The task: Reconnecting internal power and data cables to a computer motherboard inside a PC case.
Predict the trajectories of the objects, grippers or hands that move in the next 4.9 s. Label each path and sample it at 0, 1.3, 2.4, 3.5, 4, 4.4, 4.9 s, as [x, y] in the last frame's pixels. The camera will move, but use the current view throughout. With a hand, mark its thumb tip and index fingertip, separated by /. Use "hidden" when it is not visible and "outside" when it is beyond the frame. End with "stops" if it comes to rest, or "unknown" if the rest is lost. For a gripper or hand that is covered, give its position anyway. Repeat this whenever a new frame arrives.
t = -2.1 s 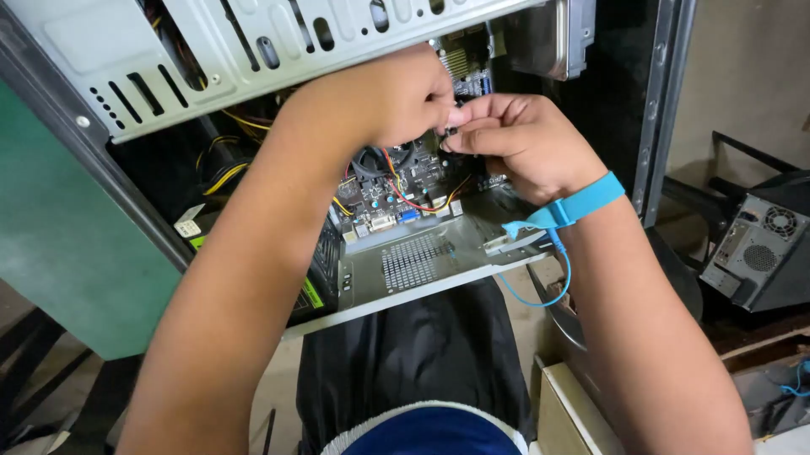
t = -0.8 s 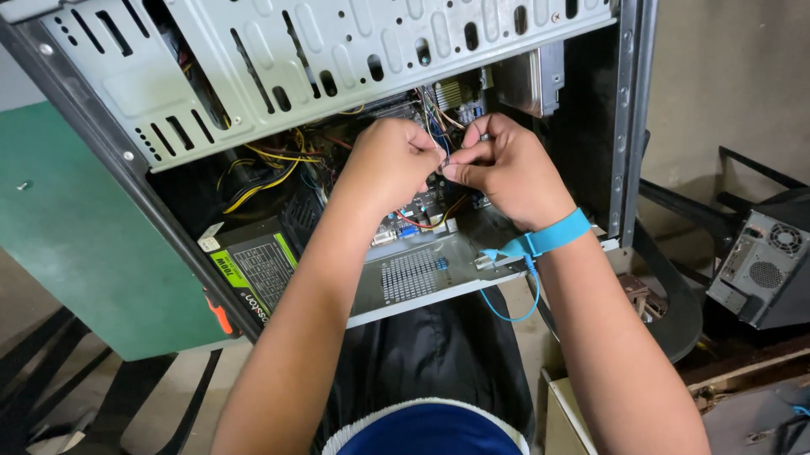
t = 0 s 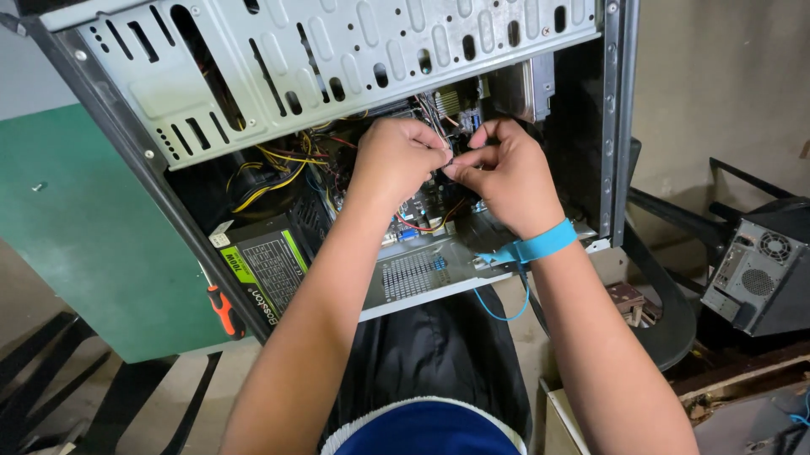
bundle of thin multicolored connector wires: [440, 134] [442, 137] [449, 143] [457, 143] [453, 138] [462, 137] [460, 146]
left hand: [437, 162]/[440, 151] [445, 154]/[418, 137] [449, 150]/[435, 156] [451, 148]/[446, 145] [441, 144]/[442, 136] [444, 157]/[442, 149] [452, 148]/[439, 145]
right hand: [451, 172]/[472, 147] [455, 170]/[456, 167] [461, 162]/[463, 152] [466, 149]/[463, 145] [462, 156]/[459, 151] [473, 163]/[464, 158] [517, 188]/[512, 187]

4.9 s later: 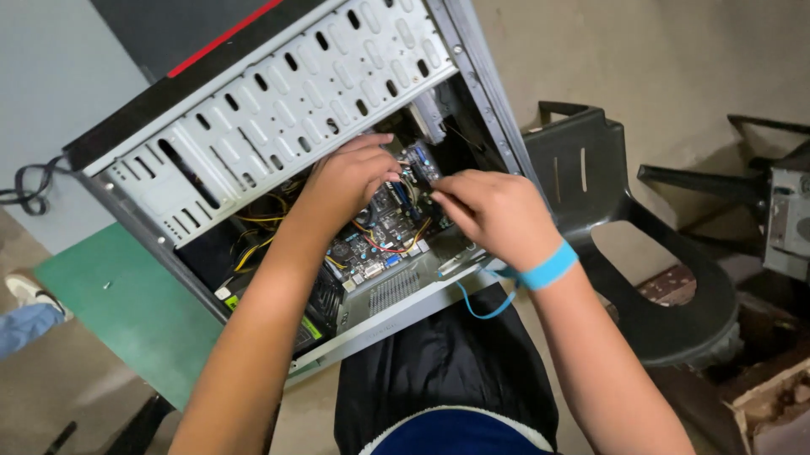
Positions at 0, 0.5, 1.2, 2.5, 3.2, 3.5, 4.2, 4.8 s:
bundle of thin multicolored connector wires: [405, 171] [403, 178] [390, 186] [394, 184] [400, 183] stops
left hand: [398, 174]/[389, 175] [413, 151]/[393, 156] [398, 152]/[375, 159] [407, 154]/[387, 157] [410, 148]/[393, 151] [413, 144]/[397, 148] stops
right hand: [441, 193]/[438, 192] [470, 215]/[470, 212] [490, 203]/[492, 209] [503, 199]/[500, 203] stops

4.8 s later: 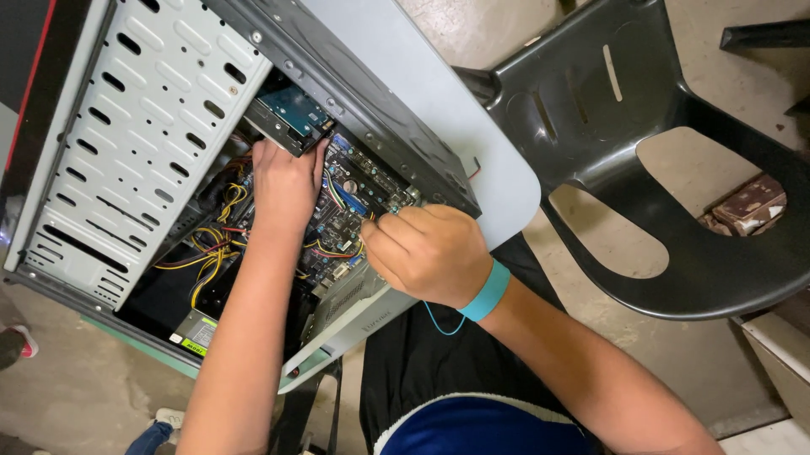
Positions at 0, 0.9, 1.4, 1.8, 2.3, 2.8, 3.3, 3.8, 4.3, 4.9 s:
bundle of thin multicolored connector wires: [329, 185] [334, 187] [336, 187] [341, 194] [341, 193] [344, 195] [339, 193] [335, 187] [330, 178] [329, 176]
left hand: [325, 138]/[313, 146] [327, 138]/[315, 144] [326, 144]/[314, 148] [341, 144]/[329, 148] [339, 143]/[323, 142] [330, 144]/[331, 133] [340, 145]/[308, 146] [325, 138]/[301, 148] [304, 136]/[298, 139] [306, 135]/[295, 147]
right hand: [358, 230]/[366, 227] [366, 227]/[367, 225] [373, 221]/[375, 220] [370, 225]/[370, 222] [368, 232]/[369, 226] [367, 229]/[365, 231] [351, 240]/[357, 234] [359, 237]/[367, 233] [366, 231]/[373, 228] [369, 231]/[372, 224]

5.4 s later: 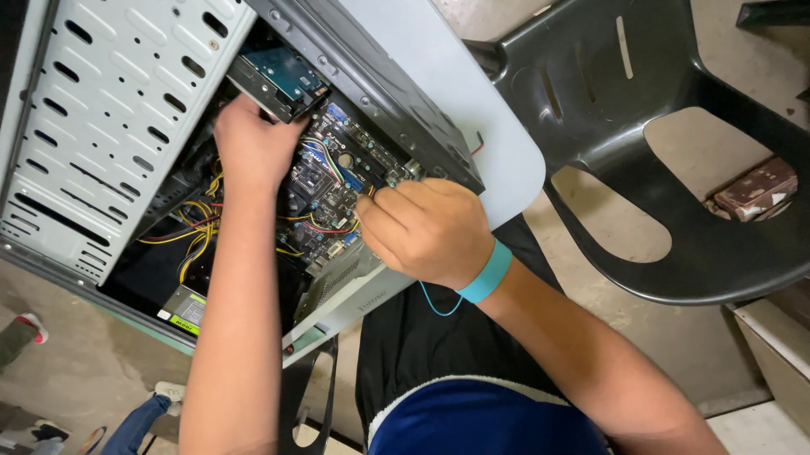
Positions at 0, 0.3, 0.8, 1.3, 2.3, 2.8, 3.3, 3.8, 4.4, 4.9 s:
bundle of thin multicolored connector wires: [319, 149] [320, 148] [320, 147] [318, 146] [316, 146] [315, 146] [318, 149] [322, 150] [320, 149] [333, 164]
left hand: [293, 108]/[281, 118] [284, 110]/[282, 119] [309, 107]/[291, 98] [309, 110]/[287, 87] [287, 120]/[296, 112] [293, 126]/[294, 126] [287, 117]/[290, 107] [292, 108]/[287, 97] [292, 80]/[279, 68] [319, 101]/[299, 91]

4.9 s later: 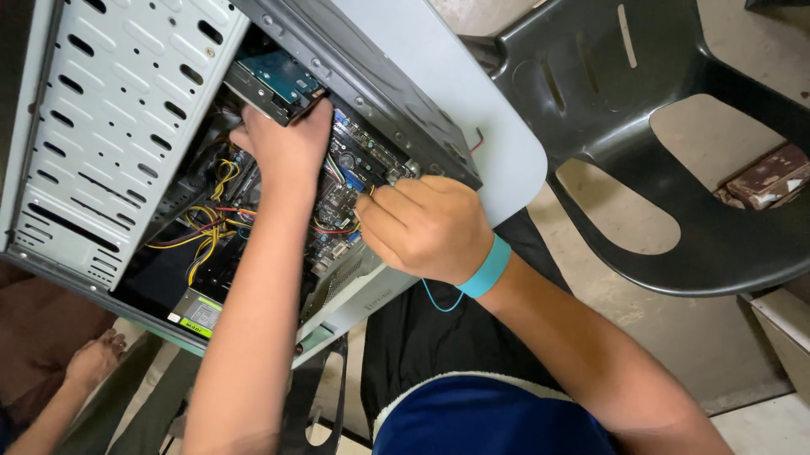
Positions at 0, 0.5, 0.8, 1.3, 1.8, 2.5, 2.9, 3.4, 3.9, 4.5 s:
left hand: [316, 102]/[296, 94] [326, 111]/[294, 99] [327, 105]/[288, 99] [320, 100]/[298, 99] [322, 100]/[303, 104] [323, 101]/[301, 99] [325, 103]/[304, 97] [334, 107]/[299, 97] [330, 106]/[305, 100] [331, 132]/[303, 108]

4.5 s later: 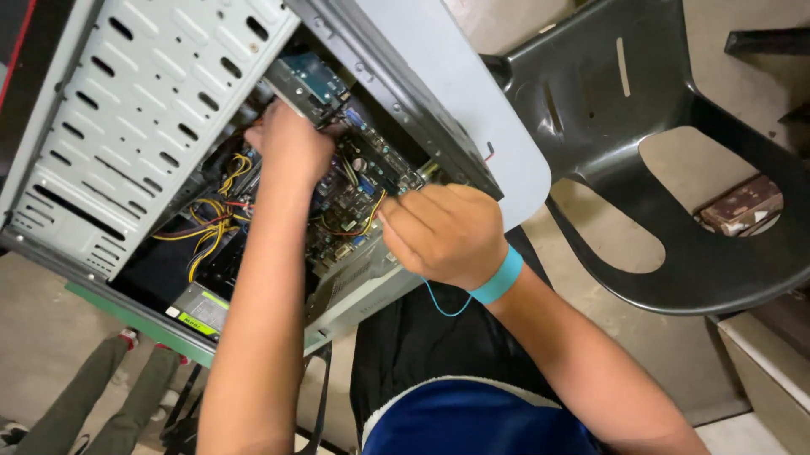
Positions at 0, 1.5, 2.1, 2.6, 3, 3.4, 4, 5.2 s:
bundle of thin multicolored connector wires: [344, 164] [333, 144] [327, 143] [328, 141] [331, 142] [345, 156] [348, 162] [322, 144]
left hand: [342, 130]/[315, 103] [326, 127]/[317, 124] [314, 137]/[303, 129] [300, 135]/[296, 122] [318, 131]/[305, 137] [339, 121]/[325, 113] [343, 111]/[321, 100] [312, 137]/[301, 127]
right hand: [383, 205]/[389, 205] [394, 193]/[394, 196] [392, 192]/[392, 199] [393, 192]/[392, 199] [395, 192]/[396, 198] [394, 192]/[395, 197] [394, 190]/[395, 195] [381, 204]/[388, 207]

